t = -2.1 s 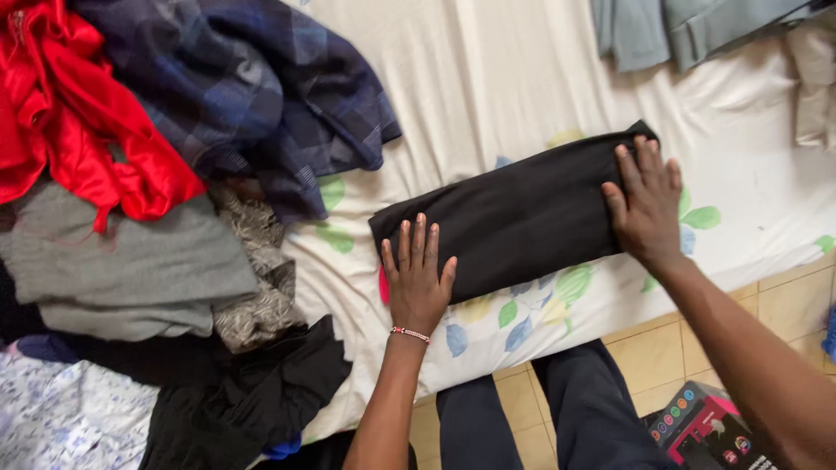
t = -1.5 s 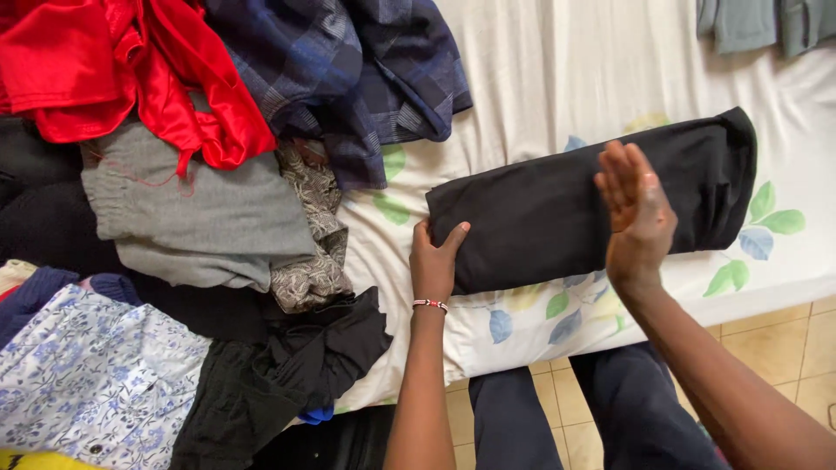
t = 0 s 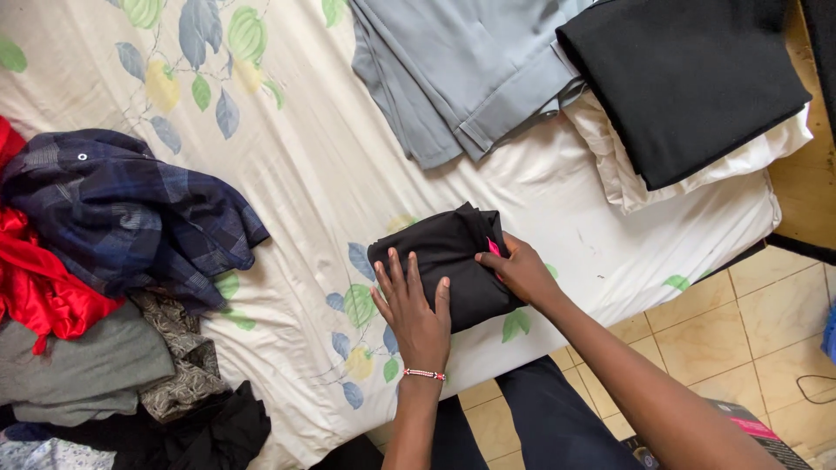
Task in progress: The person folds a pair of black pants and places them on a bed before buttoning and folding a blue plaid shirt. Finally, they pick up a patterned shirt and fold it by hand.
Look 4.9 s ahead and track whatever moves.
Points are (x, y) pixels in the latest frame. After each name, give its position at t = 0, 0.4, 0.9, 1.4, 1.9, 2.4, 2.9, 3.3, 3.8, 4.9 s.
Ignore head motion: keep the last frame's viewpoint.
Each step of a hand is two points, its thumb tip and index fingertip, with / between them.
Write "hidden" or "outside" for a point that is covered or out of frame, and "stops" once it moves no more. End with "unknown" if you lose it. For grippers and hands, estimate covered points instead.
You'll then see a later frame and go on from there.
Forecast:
black pants with pink trim: (447, 264) (442, 263) (452, 269) (452, 278) (464, 305) (542, 254) (575, 183) (555, 183) (588, 134) (588, 134)
left hand: (443, 281)/(413, 256) (443, 281)/(406, 257) (442, 283)/(405, 259) (427, 358)/(410, 340) (437, 347)/(425, 322) (525, 288)/(494, 255) (582, 226)/(518, 205) (564, 235)/(504, 203) (506, 331)/(505, 326) (249, 424)/(254, 414)
right hand: (478, 259)/(477, 248) (467, 255)/(482, 245) (462, 252)/(485, 212) (471, 270)/(489, 253) (493, 320)/(484, 320) (582, 310)/(568, 273) (631, 263)/(617, 268) (598, 192)/(625, 125) (530, 321)/(525, 298) (164, 335)/(162, 307)

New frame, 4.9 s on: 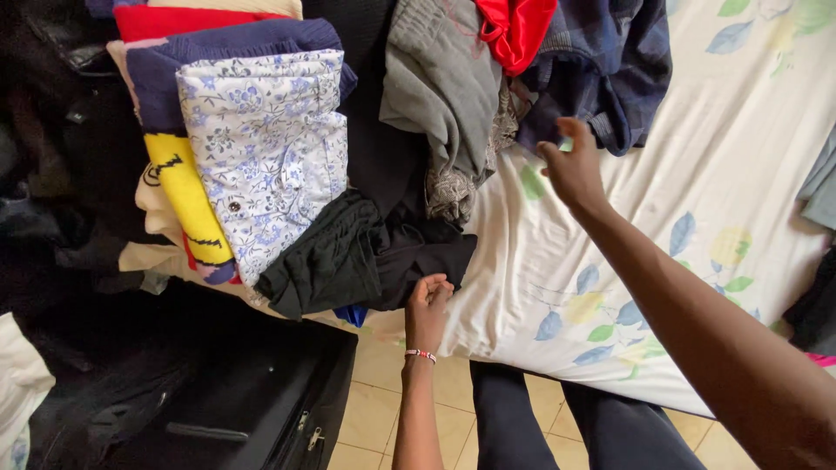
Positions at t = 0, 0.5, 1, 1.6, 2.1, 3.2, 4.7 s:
blue plaid shirt: (598, 72) (637, 67) (754, 67) outside outside outside outside
left hand: (445, 285)/(446, 279) (512, 258)/(513, 258) (741, 361)/(719, 388) outside outside unknown
right hand: (541, 143)/(561, 121) (562, 229)/(559, 220) (792, 389)/(755, 352) outside unknown

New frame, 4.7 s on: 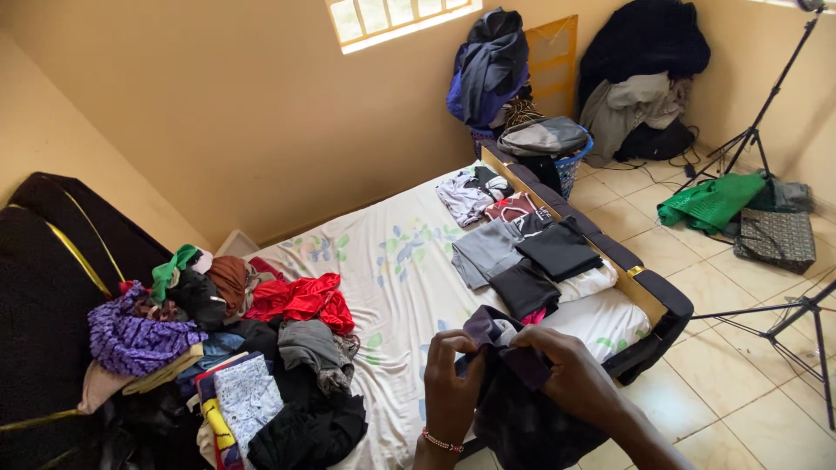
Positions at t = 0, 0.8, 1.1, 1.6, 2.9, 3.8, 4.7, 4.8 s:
blue plaid shirt: (522, 398) (500, 407) (499, 391) (557, 394) (535, 348) (504, 358) (490, 410) (479, 420)
left hand: (481, 352)/(468, 348) (479, 362)/(492, 352) (463, 333)/(473, 328) (537, 365)/(552, 347) (475, 372)/(467, 363) (522, 437)/(517, 425) (458, 417)/(474, 403) (435, 384)/(423, 345)
right hand: (523, 368)/(517, 347) (524, 371)/(511, 353) (534, 355)/(523, 306) (547, 274)/(512, 275) (572, 285)/(562, 280) (520, 286)/(507, 294) (483, 330)/(469, 329) (471, 338)/(457, 343)

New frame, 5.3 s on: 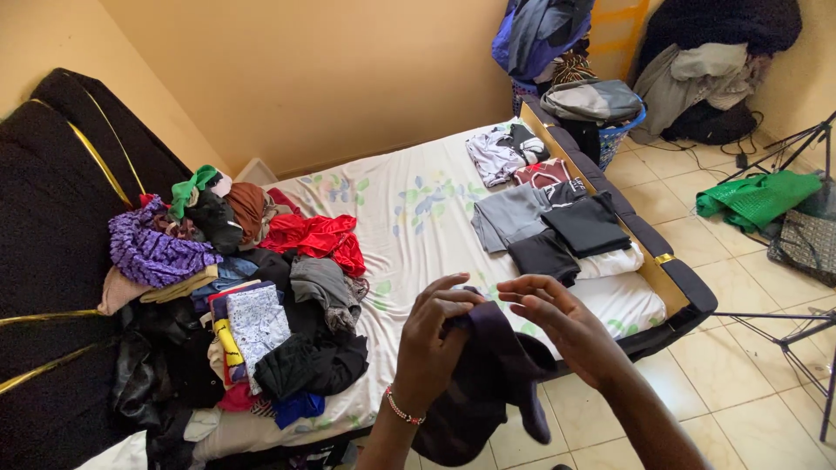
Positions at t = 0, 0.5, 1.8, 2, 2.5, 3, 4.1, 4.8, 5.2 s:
blue plaid shirt: (486, 379) (501, 362) (491, 337) (485, 322) (468, 279) (428, 252) (441, 295) (428, 253) (431, 226)
left hand: (472, 321)/(469, 315) (444, 310)/(432, 300) (376, 329)/(374, 325) (371, 330)/(368, 327) (363, 303)/(356, 296) (389, 223)/(384, 225) (398, 371)/(384, 372) (464, 255)/(454, 250) (464, 238)/(468, 247)
right hand: (526, 307)/(510, 289) (577, 287)/(564, 285) (595, 270)/(589, 274) (596, 278)/(594, 280) (568, 254)/(571, 257) (468, 228)/(475, 233) (552, 309)/(564, 307) (559, 267)/(558, 268) (497, 172)/(492, 175)

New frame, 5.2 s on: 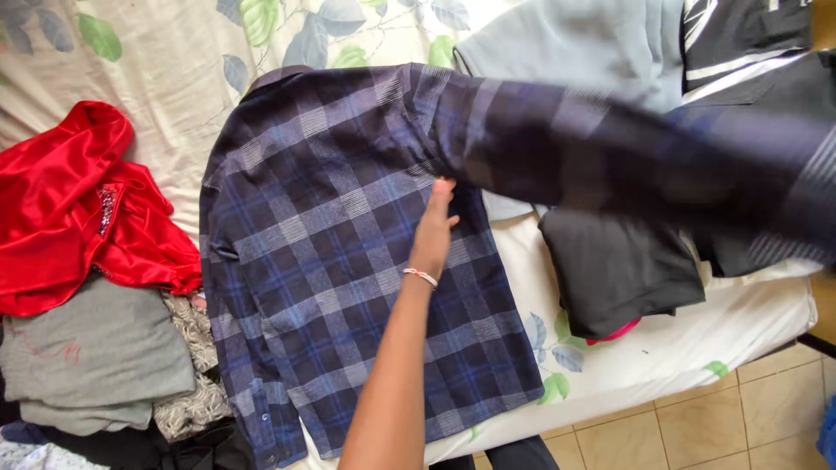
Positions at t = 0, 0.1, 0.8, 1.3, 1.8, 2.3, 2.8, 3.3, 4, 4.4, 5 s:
blue plaid shirt: (359, 255) (358, 246) (383, 250) (359, 288) (374, 283) (220, 378) (277, 310) (377, 274) (376, 284) (386, 284) (374, 277)
left hand: (443, 187)/(447, 177) (407, 170)/(438, 168) (382, 132)/(394, 139) (285, 382)/(279, 375) (293, 444)/(287, 446) (212, 450)/(227, 430) (236, 290)/(263, 255) (266, 270)/(289, 254) (269, 256)/(295, 240) (268, 253)/(290, 238) (253, 282)/(256, 282)
right hand: (701, 226)/(642, 190) (630, 316)/(582, 283) (505, 408)/(498, 381) (485, 424)/(492, 405) outside/(342, 436) (215, 422)/(223, 409) (322, 404)/(320, 383) (345, 294)/(365, 269) (382, 392)/(398, 394) (376, 407)/(387, 412) (369, 357)/(391, 357)

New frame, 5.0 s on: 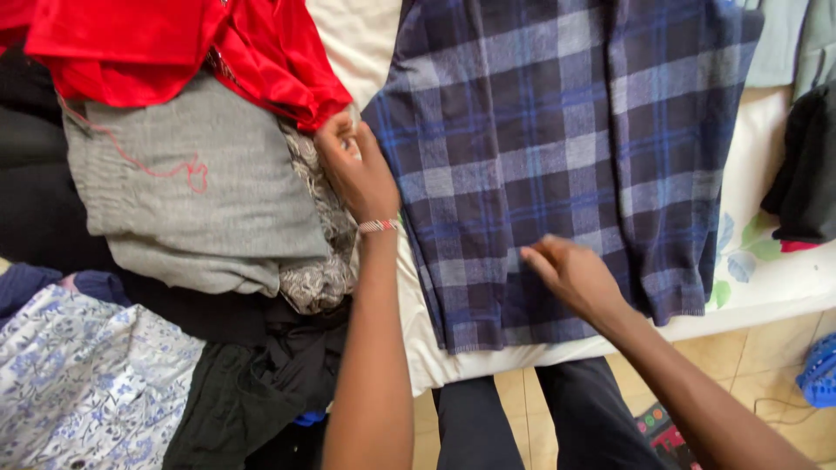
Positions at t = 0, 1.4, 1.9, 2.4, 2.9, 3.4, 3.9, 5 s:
blue plaid shirt: (549, 157) (569, 147) (592, 138) (625, 131) (573, 108) (571, 131) (591, 140) (557, 152)
left hand: (372, 125)/(365, 127) (482, 180)/(448, 147) (665, 219)/(649, 176) (706, 78)/(700, 14) outside (687, 18)/outside (618, 318)/(593, 285) (406, 235)/(417, 227)
right hand: (520, 258)/(536, 261) (726, 255)/(754, 231) (705, 288)/(736, 254) (761, 138)/(807, 78) (671, 72)/(714, 8) (660, 92)/(703, 26) (638, 291)/(639, 263) (461, 341)/(455, 291)

